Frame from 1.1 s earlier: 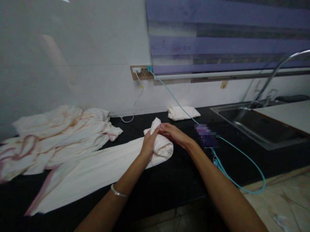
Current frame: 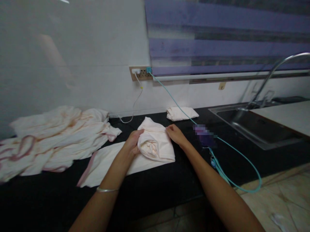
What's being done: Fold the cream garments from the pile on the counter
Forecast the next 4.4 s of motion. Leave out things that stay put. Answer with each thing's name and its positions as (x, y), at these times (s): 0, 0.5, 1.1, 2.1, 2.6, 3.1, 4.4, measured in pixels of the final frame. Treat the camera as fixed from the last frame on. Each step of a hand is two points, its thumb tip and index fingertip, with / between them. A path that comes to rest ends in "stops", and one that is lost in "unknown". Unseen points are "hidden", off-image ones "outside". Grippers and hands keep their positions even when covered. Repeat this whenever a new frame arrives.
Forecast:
cream pants with pink cuffs: (150, 147) (150, 148) (149, 151) (150, 156) (153, 155) (155, 152) (156, 155)
left hand: (148, 132)/(152, 129) (147, 132)/(143, 134) (151, 132)/(144, 123) (149, 131)/(143, 128) unknown
right hand: (167, 128)/(167, 130) (166, 129)/(167, 126) (168, 133)/(170, 134) (168, 135)/(170, 136) (174, 131)/(176, 128) (173, 130)/(176, 126) (170, 134)/(167, 130)

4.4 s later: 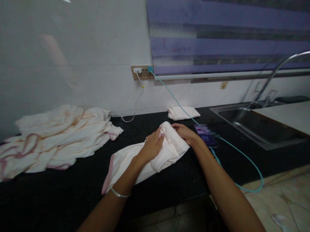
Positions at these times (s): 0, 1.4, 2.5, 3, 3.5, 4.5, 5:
cream pants with pink cuffs: (157, 153) (157, 146) (162, 144) (161, 146) (164, 146) (169, 147) (168, 146)
right hand: (171, 133)/(168, 129) (180, 128)/(184, 123) (157, 139)/(158, 135) (153, 148)/(153, 133) (166, 130)/(166, 129) (154, 136)/(148, 130) (152, 143)/(151, 134)

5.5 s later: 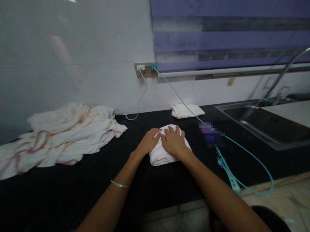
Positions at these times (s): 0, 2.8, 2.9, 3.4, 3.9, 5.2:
cream pants with pink cuffs: (169, 147) (163, 150) (163, 143) (167, 137) (166, 137) (165, 123)
right hand: (162, 136)/(164, 131) (167, 132)/(166, 130) (170, 128)/(169, 127) (173, 126)/(172, 123) (172, 126)/(171, 122) (181, 115)/(177, 125)

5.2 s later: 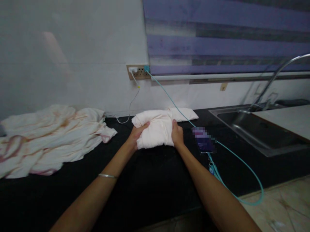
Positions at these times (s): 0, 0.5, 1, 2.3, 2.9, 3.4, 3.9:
cream pants with pink cuffs: (154, 129) (170, 115) (179, 108) (176, 110) stops
right hand: (173, 120)/(169, 130) (163, 125)/(165, 135) (167, 126)/(167, 133) (160, 131)/(164, 138) (156, 132)/(159, 140) stops

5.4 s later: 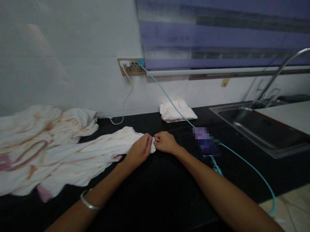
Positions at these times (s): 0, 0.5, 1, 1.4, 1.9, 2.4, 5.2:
cream long-sleeved top with pink trim: (82, 160) (84, 160) (83, 159) (96, 155) (98, 156) (99, 156) (108, 150)
left hand: (152, 139)/(151, 143) (153, 138)/(154, 138) (152, 142)/(152, 136) (154, 142)/(152, 137) (150, 142)/(151, 137) (148, 140)/(150, 139) (110, 125)/(98, 122)
right hand: (155, 142)/(159, 145) (154, 141)/(154, 141) (161, 135)/(160, 135) (173, 131)/(173, 129) (176, 131)/(176, 129) (169, 136)/(168, 127) (165, 128)/(166, 133)

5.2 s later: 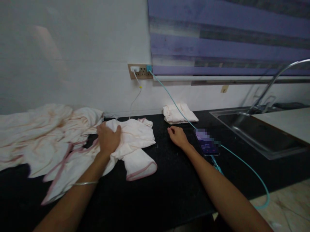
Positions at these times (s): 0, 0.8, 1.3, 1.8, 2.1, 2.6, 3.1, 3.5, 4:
cream long-sleeved top with pink trim: (116, 147) (132, 166) (139, 148) (140, 143) (146, 140) (148, 159) (147, 156) (148, 156) (151, 156)
left hand: (119, 124)/(107, 121) (162, 144)/(161, 153) unknown
right hand: (169, 129)/(169, 134) (171, 127)/(170, 133) (171, 127)/(170, 132) (157, 147)/(158, 138) (176, 129)/(174, 127) (163, 133)/(162, 135) (164, 139)/(163, 129) (158, 137)/(158, 134) (154, 145)/(154, 141)

